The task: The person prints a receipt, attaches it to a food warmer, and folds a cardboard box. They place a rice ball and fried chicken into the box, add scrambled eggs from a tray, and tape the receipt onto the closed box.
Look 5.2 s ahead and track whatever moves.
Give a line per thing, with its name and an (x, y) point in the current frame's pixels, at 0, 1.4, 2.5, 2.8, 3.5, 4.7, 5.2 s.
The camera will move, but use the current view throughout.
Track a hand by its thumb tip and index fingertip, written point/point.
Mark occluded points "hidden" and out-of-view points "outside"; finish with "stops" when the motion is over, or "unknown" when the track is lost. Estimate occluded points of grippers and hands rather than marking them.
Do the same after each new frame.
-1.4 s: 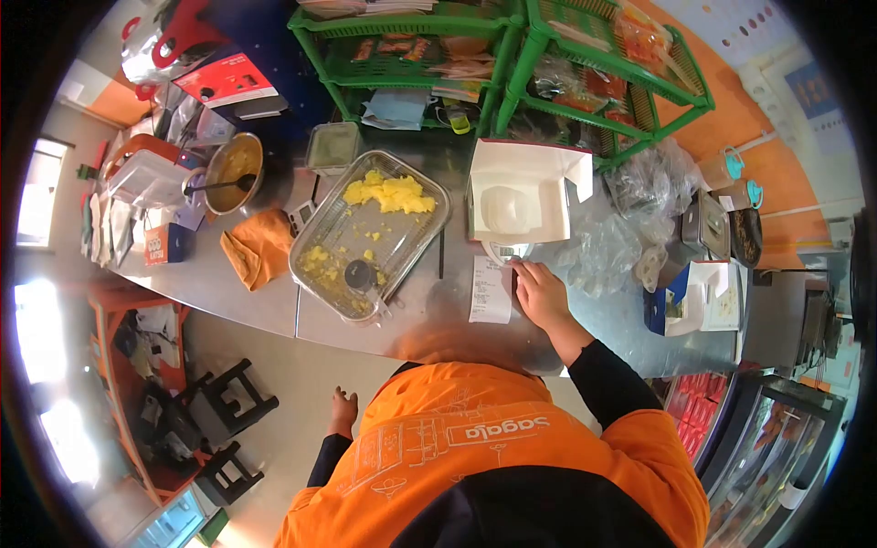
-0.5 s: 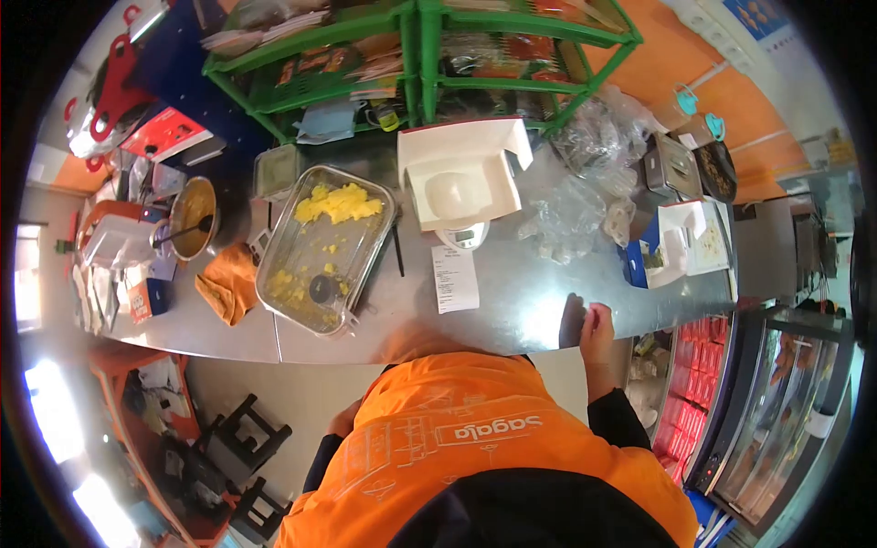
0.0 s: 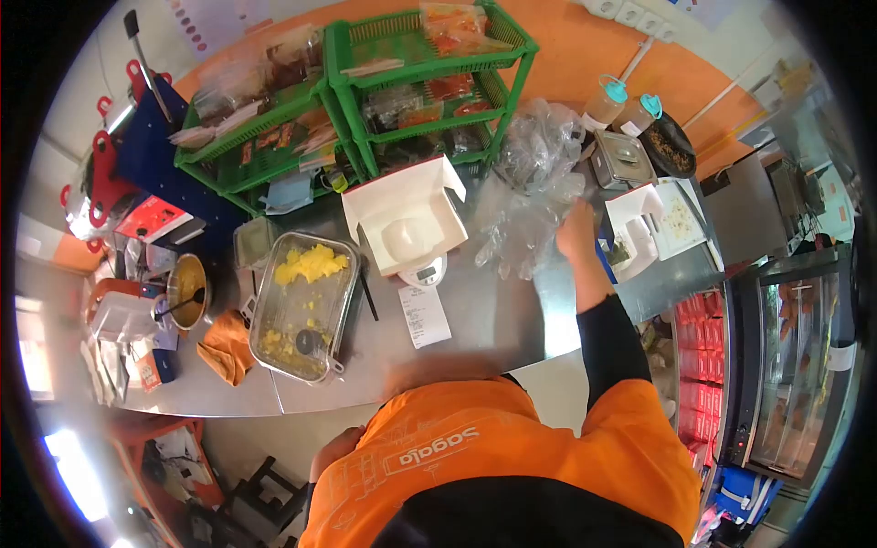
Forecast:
clear plastic glove: (570, 195) (446, 331) (416, 355) (399, 364) (382, 313) (604, 324) (749, 433)
left hand: (363, 432)/(373, 436) (415, 343)/(424, 321) (386, 341)/(401, 336) (369, 326)/(386, 323) (392, 331)/(401, 332) (573, 377)/(587, 373) (673, 422)/(676, 412)
right hand: (568, 218)/(576, 198) (464, 329)/(475, 299) (439, 313)/(411, 320) (443, 318)/(409, 336) (404, 273)/(361, 291) (632, 289)/(608, 242) (756, 416)/(763, 380)

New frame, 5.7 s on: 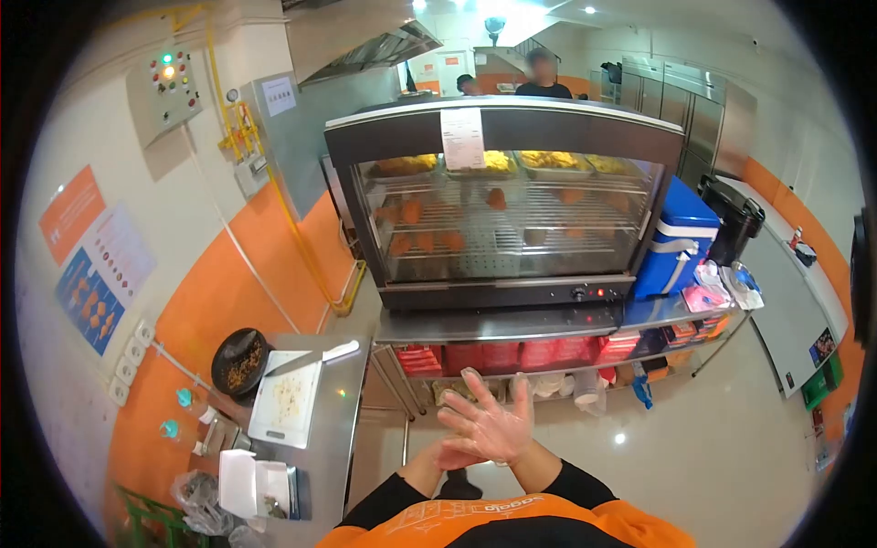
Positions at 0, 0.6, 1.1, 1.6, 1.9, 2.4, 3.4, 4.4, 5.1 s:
clear plastic glove: (488, 418) (427, 258) (395, 229) (394, 220) (438, 234) (516, 230) (495, 192) (485, 188) (487, 232)
white paper receipt: (463, 140) (463, 140) (463, 135) (456, 185) (360, 299) (381, 353) (376, 359) (381, 362) (395, 365)
metal tray of fried chicken: (481, 164) (481, 164) (481, 164) (481, 164) (481, 164) (481, 164) (468, 167) (462, 165) (455, 184)
sliding glass door of the food warmer: (438, 219) (438, 219) (431, 213) (436, 199) (473, 204) (556, 192) (540, 179) stops
left hand: (478, 408)/(509, 405) (484, 335)/(507, 340) (445, 153)/(436, 130) (456, 186)/(460, 164) (363, 301)/(356, 286) (378, 344)/(375, 338) (373, 351)/(371, 343) (377, 354)/(378, 346) (391, 356)/(391, 349)
right hand: (523, 377)/(468, 373) (398, 280)/(393, 242) (394, 235)/(382, 216) (408, 213)/(389, 206) (424, 243)/(416, 232) (495, 230)/(494, 216) (480, 185)/(471, 173) (475, 182)/(465, 168) (472, 230)/(460, 208)

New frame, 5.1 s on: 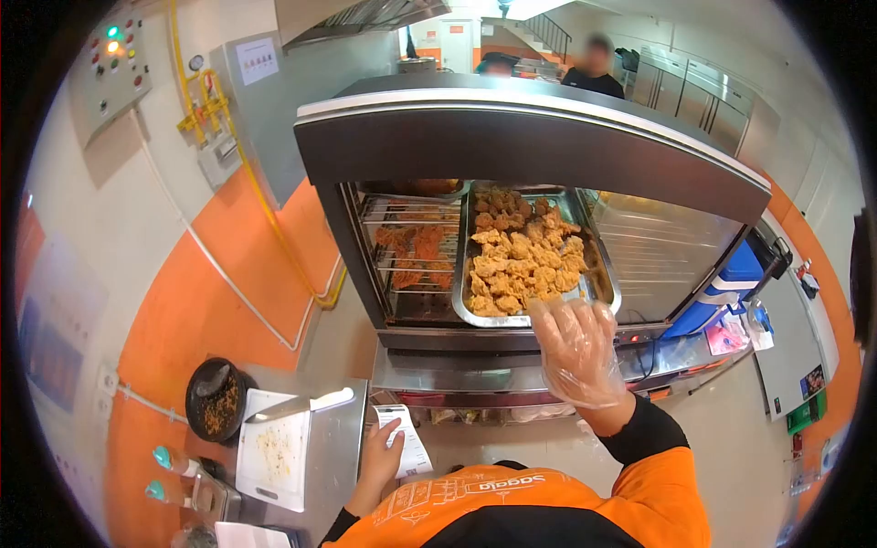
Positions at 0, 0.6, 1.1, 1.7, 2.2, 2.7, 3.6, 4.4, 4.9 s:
clear plastic glove: (578, 352) outside outside outside outside outside outside outside outside
white paper receipt: (404, 440) (413, 535) outside hidden hidden hidden hidden hidden hidden
metal tray of fried chicken: (532, 256) (465, 471) outside outside outside stops
left hand: (401, 435)/(398, 423) (415, 534)/(405, 523) outside unknown
right hand: (551, 336)/(539, 305) (546, 535)/(530, 540) outside outside outside outside outside outside outside

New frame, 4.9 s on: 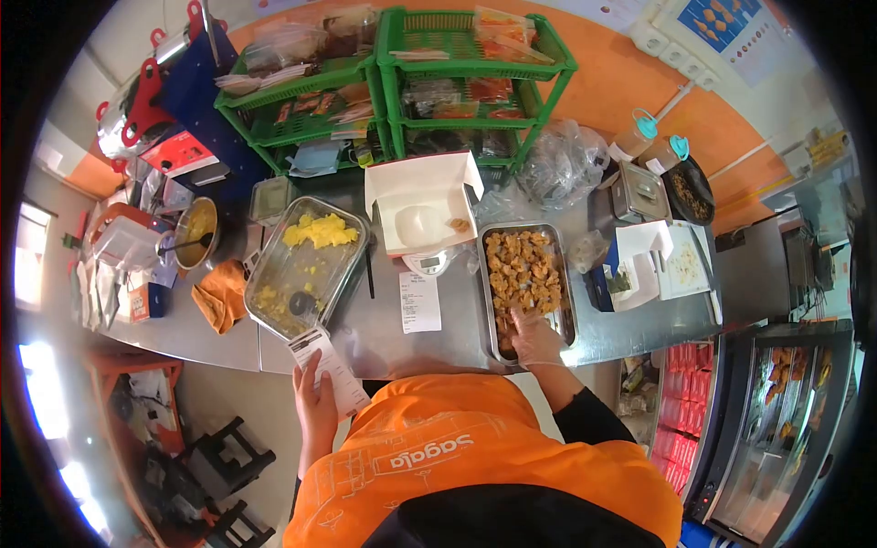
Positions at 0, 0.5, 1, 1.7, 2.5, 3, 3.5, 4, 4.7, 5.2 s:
clear plastic glove: (534, 338) (535, 338) (485, 228) (584, 292) (555, 306) (584, 303) (495, 228) (477, 212) (479, 224) (557, 275)
white paper receipt: (329, 371) (328, 371) (316, 374) (319, 375) (337, 367) (326, 373) (303, 380) (297, 382) (301, 382) (307, 382)
handful of fried chicken pieces: (513, 329) (510, 331) (452, 219) (448, 212) stops
handful of fried chicken pieces: hidden hidden hidden hidden (539, 292) (559, 288) (463, 223) (455, 222) stops
left hand: (325, 375)/(320, 353) (323, 375)/(319, 353) (311, 379)/(304, 358) (315, 379)/(310, 356) (331, 372)/(327, 349) (322, 378)/(316, 356) (299, 384)/(292, 364) (293, 386)/(286, 366) (298, 387)/(291, 365) (303, 387)/(297, 367)
right hand: (515, 333)/(514, 307) (514, 328)/(510, 312) (456, 224)/(451, 209) (556, 294)/(561, 282) (534, 307)/(535, 283) (555, 300)/(557, 282) (464, 231)/(461, 206) (443, 210)/(450, 193) (448, 220)/(450, 201) (530, 265)/(529, 261)

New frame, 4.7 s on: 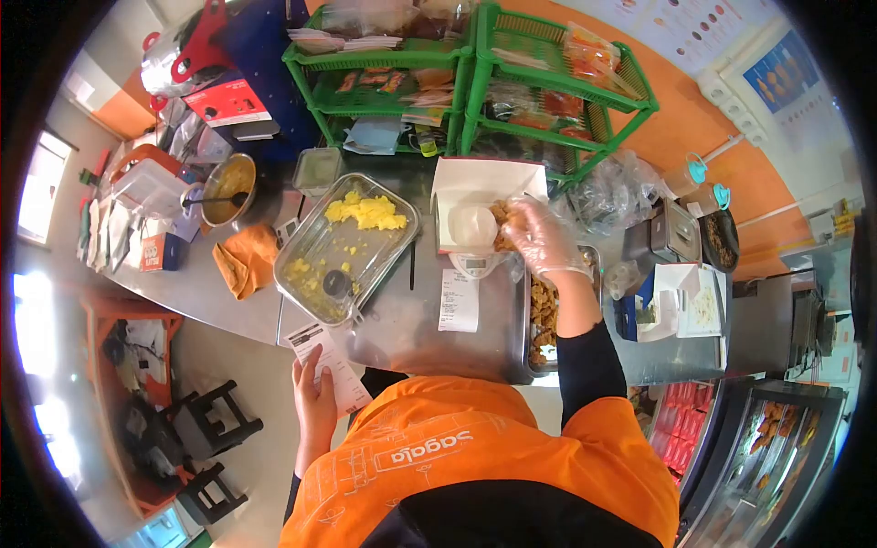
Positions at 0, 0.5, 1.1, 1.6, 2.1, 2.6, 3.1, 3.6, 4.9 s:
clear plastic glove: (543, 238) (598, 299) (586, 291) (629, 348) (591, 384) (608, 474) (649, 499) (711, 539) (765, 493)
white paper receipt: (330, 367) (335, 368) (341, 365) (349, 366) (429, 349) (524, 359) (655, 382) (774, 390) (779, 395)
metal tray of fried chicken: (548, 315) (548, 315) (548, 315) (548, 315) (564, 311) (612, 392) (661, 432) (746, 488) (776, 481)
left hand: (326, 372)/(322, 348) (330, 372)/(327, 350) (336, 371)/(333, 348) (345, 371)/(343, 348) (425, 352)/(433, 329) (536, 356)/(542, 329) (549, 238)/(540, 238) (752, 414)/(769, 388) (770, 403)/(781, 395)
right hand: (514, 229)/(518, 210) (575, 284)/(573, 280) (563, 279)/(575, 271) (601, 331)/(617, 335) (586, 366)/(600, 353) (623, 455)/(627, 441) (665, 483)/(668, 472) (729, 528)/(731, 522) (778, 492)/(772, 498)

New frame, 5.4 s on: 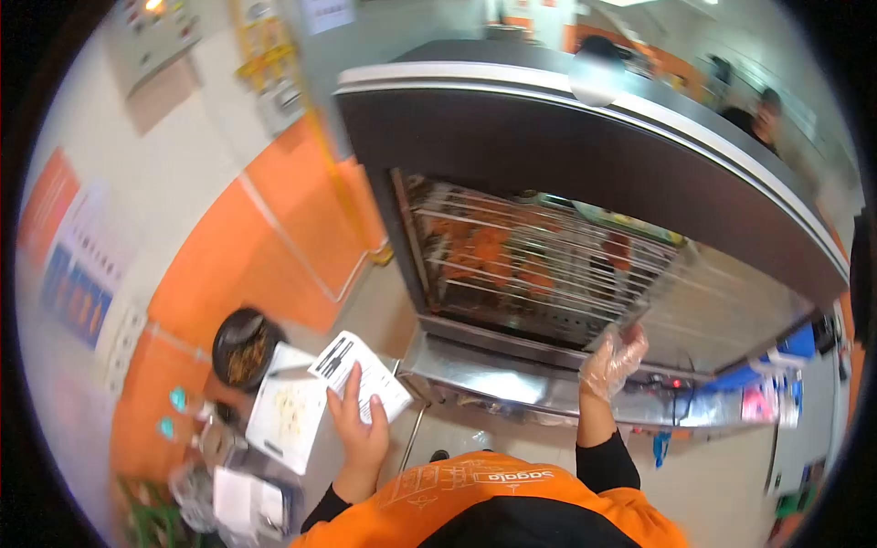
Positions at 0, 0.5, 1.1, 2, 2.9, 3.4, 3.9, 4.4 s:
clear plastic glove: (612, 362) (507, 327) (444, 289) hidden hidden outside (213, 541) (210, 531)
white paper receipt: (360, 379) (348, 522) outside hidden hidden outside outside outside
sliding glass door of the food warmer: (706, 312) (555, 271) hidden hidden hidden hidden hidden hidden
left hand: (371, 399)/(357, 367) (357, 522)/(318, 512) outside unknown
right hand: (609, 335)/(634, 323) (478, 303)/(506, 279) (411, 270)/(447, 244) unknown

